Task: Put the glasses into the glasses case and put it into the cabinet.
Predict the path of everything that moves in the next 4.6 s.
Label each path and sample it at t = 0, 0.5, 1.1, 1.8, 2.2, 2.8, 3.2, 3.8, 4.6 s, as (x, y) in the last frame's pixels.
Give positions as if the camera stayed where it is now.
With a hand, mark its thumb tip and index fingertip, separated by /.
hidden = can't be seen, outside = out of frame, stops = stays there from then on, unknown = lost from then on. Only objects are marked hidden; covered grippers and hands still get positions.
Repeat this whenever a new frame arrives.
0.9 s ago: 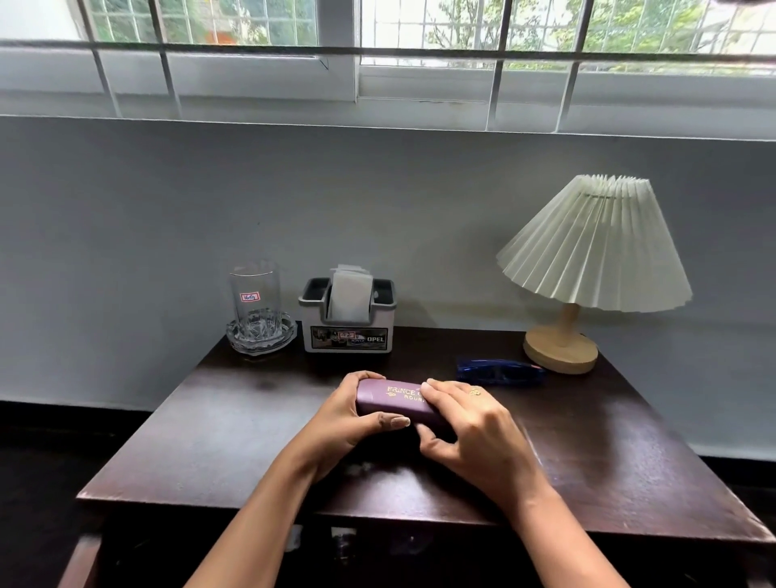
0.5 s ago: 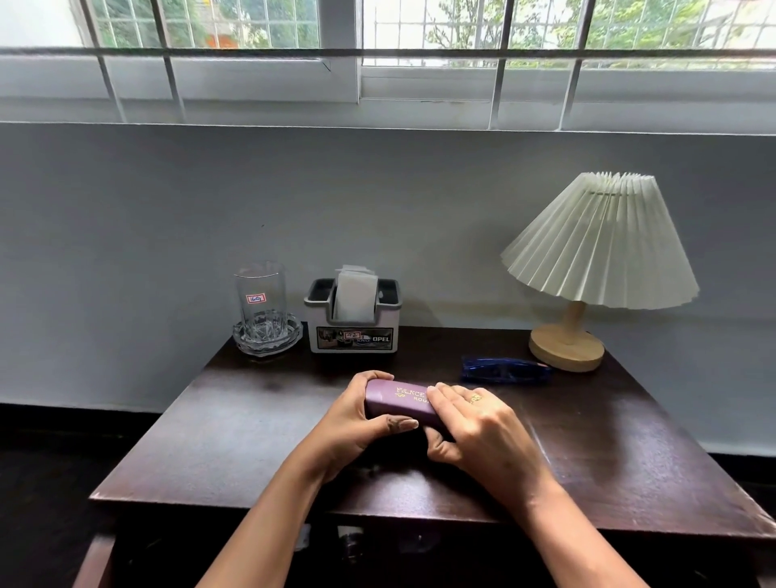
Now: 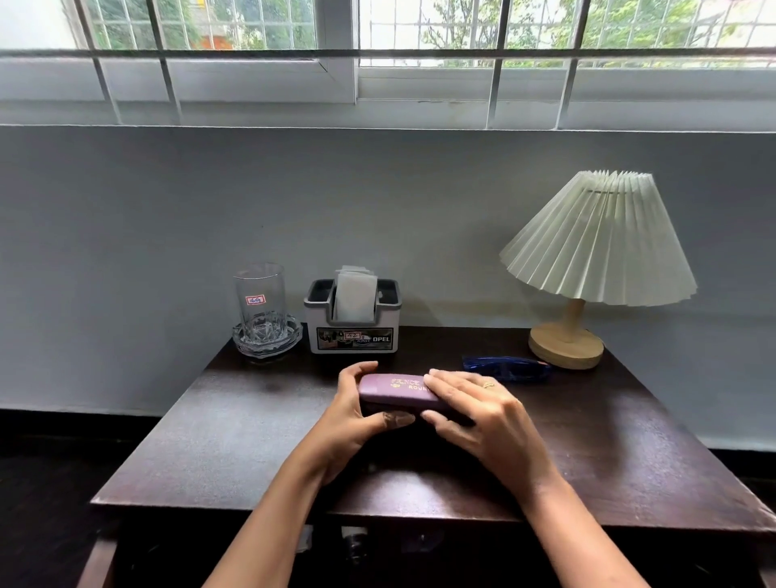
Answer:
purple glasses case: (410, 394) (430, 388) (413, 371) (414, 363) (415, 363) (415, 364) (414, 365) (412, 373) (409, 376)
blue-framed glasses: (507, 369) (507, 369) (495, 365) (400, 382) (398, 388) (411, 384) (410, 380) hidden hidden
left hand: (413, 421)/(384, 364) (417, 423)/(379, 334) (401, 409)/(359, 331) (413, 412)/(363, 330) (412, 413)/(362, 330) (402, 404)/(361, 328) (401, 400)/(361, 331) (387, 375)/(370, 346) (382, 374)/(370, 347)
right hand: (425, 410)/(426, 379) (503, 352)/(496, 353) (515, 361)/(501, 358) (424, 379)/(411, 368) (427, 388)/(405, 372) (507, 326)/(492, 308) (487, 333)/(454, 330) (447, 369)/(436, 353) (441, 375)/(434, 359)

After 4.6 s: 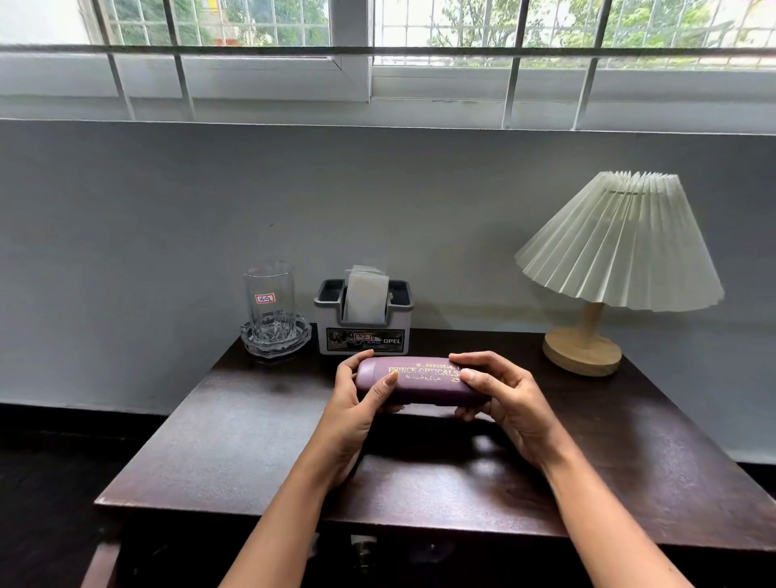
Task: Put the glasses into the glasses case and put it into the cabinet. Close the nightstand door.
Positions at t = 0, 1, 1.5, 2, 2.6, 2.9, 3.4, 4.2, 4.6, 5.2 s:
purple glasses case: (422, 379) (446, 421) outside outside (503, 543) (499, 542) (501, 548) outside stops
dark wooden cabinet door: (103, 567) (103, 567) (103, 567) (103, 567) (103, 567) (103, 567) (103, 567) (103, 567) (248, 580) (297, 539)
left hand: (394, 377)/(381, 349) (418, 393)/(393, 351) outside/(433, 491) outside outside/(479, 511) (492, 571)/(474, 503) outside/(474, 516) outside outside outside
right hand: (457, 379)/(449, 362) (454, 421)/(439, 381) outside/(499, 555) outside (514, 528)/(516, 517) (511, 521)/(510, 518) (531, 541)/(535, 530) outside outside outside

